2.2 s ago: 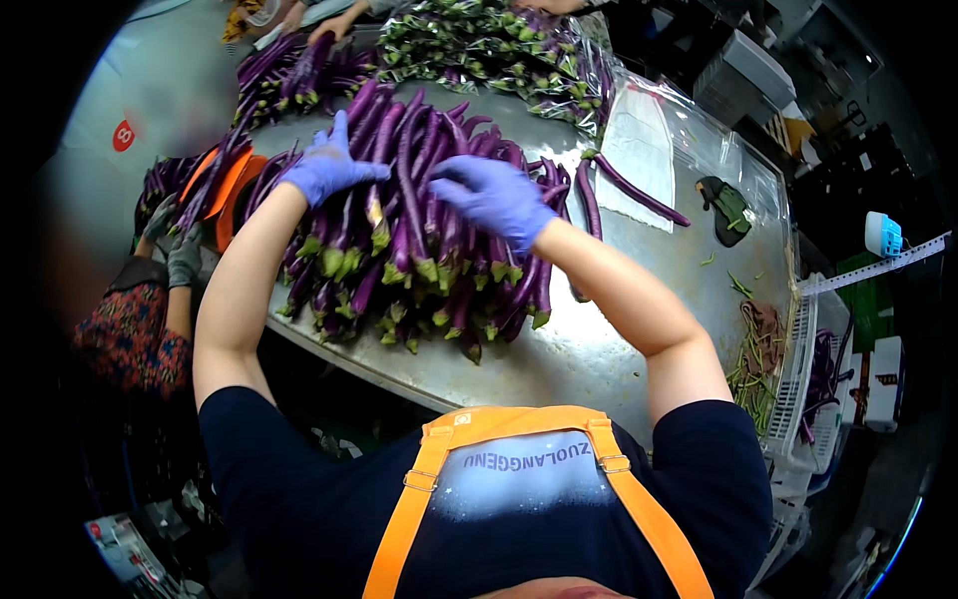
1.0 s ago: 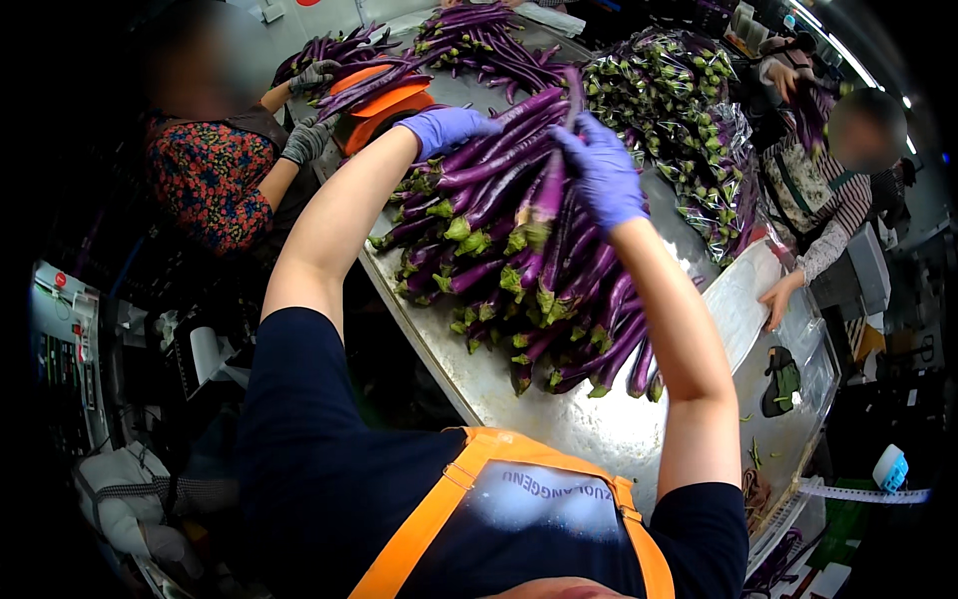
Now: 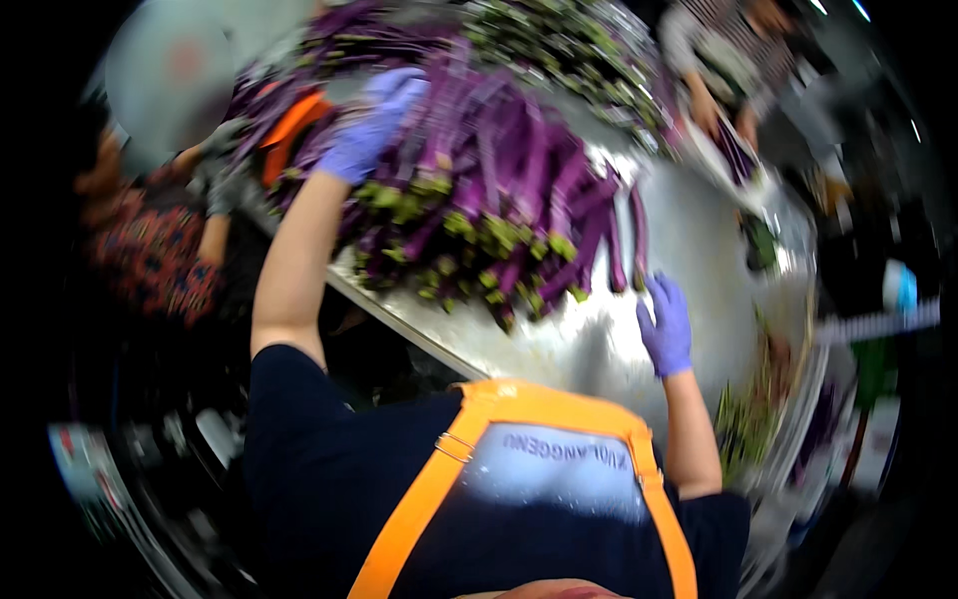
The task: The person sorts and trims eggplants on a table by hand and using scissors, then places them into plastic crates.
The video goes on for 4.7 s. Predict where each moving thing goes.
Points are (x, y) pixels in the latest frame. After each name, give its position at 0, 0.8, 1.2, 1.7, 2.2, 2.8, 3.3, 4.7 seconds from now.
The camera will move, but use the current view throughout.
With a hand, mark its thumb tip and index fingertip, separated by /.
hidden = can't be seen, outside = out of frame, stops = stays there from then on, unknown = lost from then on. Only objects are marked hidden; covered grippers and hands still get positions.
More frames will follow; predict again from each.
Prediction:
bunch of long-stemmed eggplants: hidden (680, 573) (680, 573) (668, 546) (670, 540) (681, 546) (692, 570) (834, 577)
left hand: (422, 91)/(424, 79) (645, 420)/(649, 413) (711, 541)/(708, 535) (662, 522)/(665, 498) (673, 531)/(660, 525) (679, 543)/(678, 538) (700, 566)/(700, 562) unknown
right hand: (642, 304)/(649, 280) (703, 531)/(713, 528) (661, 558)/(658, 572) (668, 555)/(651, 567) (679, 545)/(669, 535) (690, 541)/(683, 536) (696, 577)/(696, 574) unknown

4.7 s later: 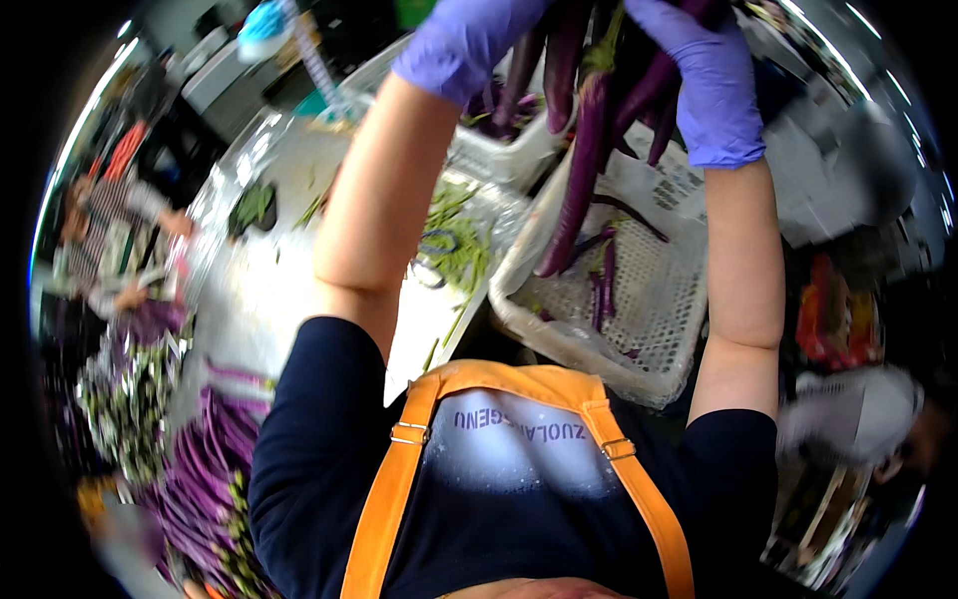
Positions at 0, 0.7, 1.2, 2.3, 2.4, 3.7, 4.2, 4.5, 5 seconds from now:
bunch of long-stemmed eggplants: (599, 67) (362, 328) stops
purple eggplant with green stem: hidden (355, 437) (363, 412) (303, 326) (308, 324) hidden hidden hidden hidden
thick purple eggplant: hidden hidden hidden hidden hidden (601, 272) (653, 218) (653, 230) (640, 216)
slender purple eggplant: hidden hidden hidden hidden hidden (599, 225) (627, 220) (627, 224) (619, 242)
left hand: outside (334, 333)/(328, 323) (367, 429)/(354, 425) (321, 324)/(308, 320) (324, 322)/(310, 318) (567, 252)/(562, 250) (640, 234)/(630, 248) (632, 252)/(642, 214) (640, 231)/(654, 251)
right hand: outside (390, 312)/(393, 313) (407, 346)/(418, 353) (382, 423)/(379, 417) (383, 429)/(378, 421) (584, 298)/(607, 286) (663, 211)/(658, 226) (664, 220)/(652, 239) (662, 222)/(639, 235)

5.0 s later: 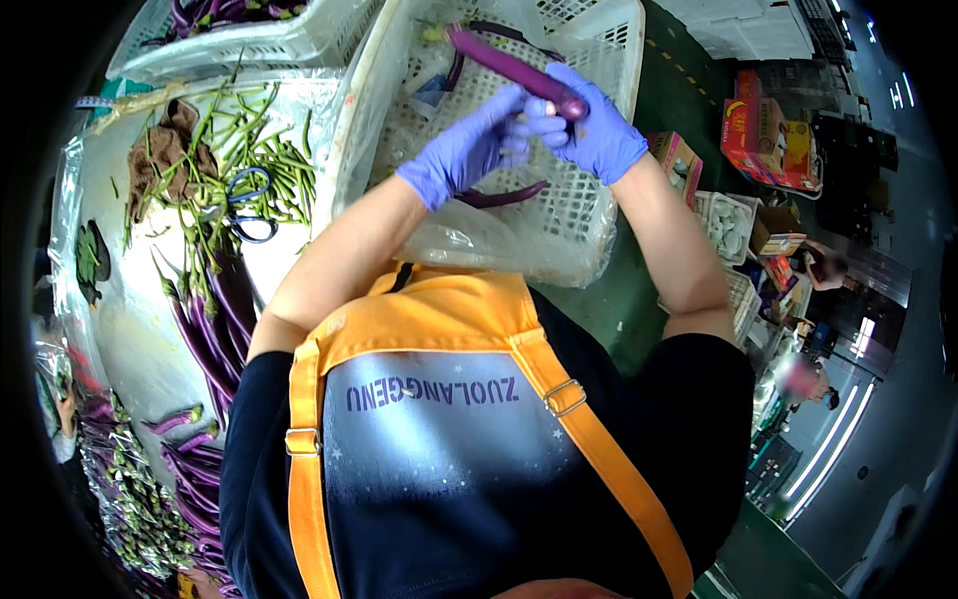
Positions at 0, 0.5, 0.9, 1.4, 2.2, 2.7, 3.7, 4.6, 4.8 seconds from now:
thick purple eggplant: (518, 70) (454, 118) (441, 134) (405, 145) (376, 182) (189, 315) (209, 299) (209, 299) hidden
pair of dark and purple eggplants: (472, 42) (472, 42) (472, 42) (464, 43) (569, 67) (223, 254) (257, 271) (250, 286) (250, 286)
pair of curved purple eggplants: (497, 198) (497, 198) (497, 198) (497, 198) (497, 198) (487, 195) (468, 190) (230, 224) (169, 274)
clear plastic crate liner: (434, 52) (434, 52) (434, 52) (434, 52) (504, 15) (412, 64) stops
left hand: (521, 87)/(548, 110) (470, 104)/(468, 111) (460, 129)/(459, 136) (425, 148)/(428, 161) (407, 209)/(413, 201) (224, 338)/(217, 287) (248, 298)/(239, 278) (321, 266)/(308, 214) (231, 292)/(235, 285)
right hand: (557, 69)/(521, 93) (837, 52)/(851, 61) outside/(558, 5) (447, 57)/(471, 30) (609, 28)/(594, 5) (205, 158)/(201, 178) (447, 201)/(444, 183) (217, 253)/(219, 216) (319, 191)/(316, 173)

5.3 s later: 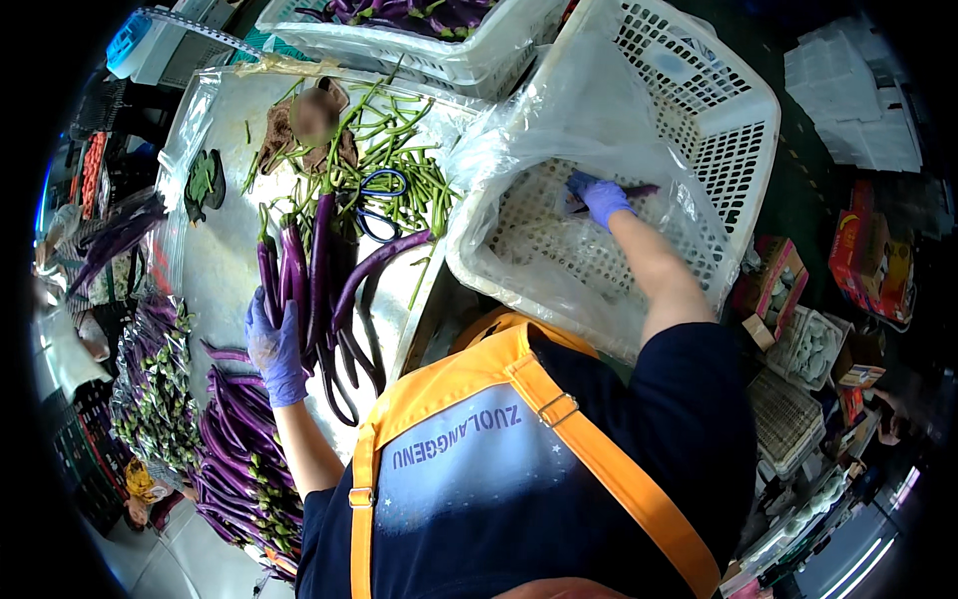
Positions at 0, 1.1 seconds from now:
pair of curved purple eggplants: (287, 285) (272, 316)
small blue scraper: (581, 184) (333, 216)
clear plastic crate liner: (569, 127) (589, 118)
left hand: (285, 305)/(263, 290) (382, 302)/(340, 260)
right hand: (589, 197)/(580, 183) (615, 174)/(629, 138)

